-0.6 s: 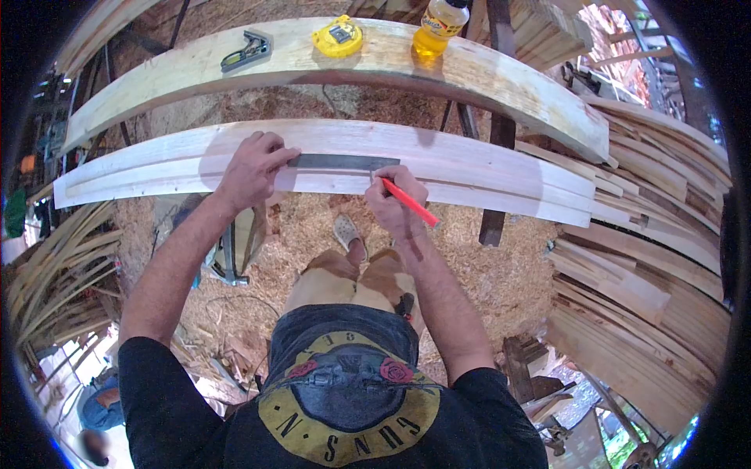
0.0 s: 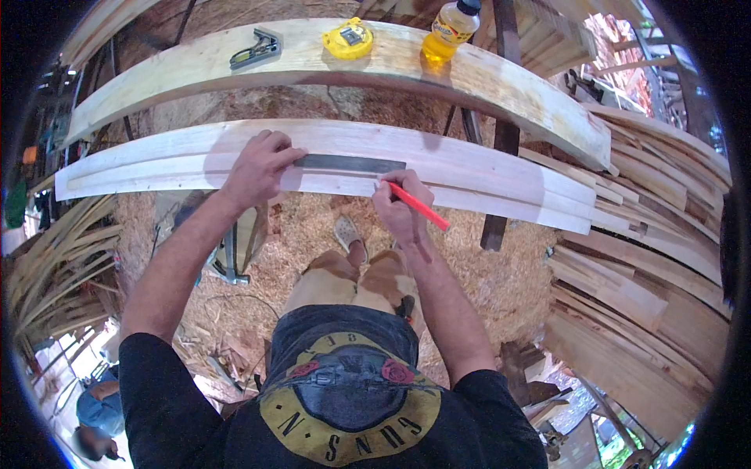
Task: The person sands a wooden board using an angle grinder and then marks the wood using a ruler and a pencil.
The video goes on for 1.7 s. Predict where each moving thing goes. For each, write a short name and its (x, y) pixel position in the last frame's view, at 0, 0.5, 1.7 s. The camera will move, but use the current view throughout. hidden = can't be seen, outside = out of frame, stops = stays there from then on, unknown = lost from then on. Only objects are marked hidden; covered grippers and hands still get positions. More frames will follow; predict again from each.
red carpenter pencil: (418, 205) (404, 201) (402, 202)

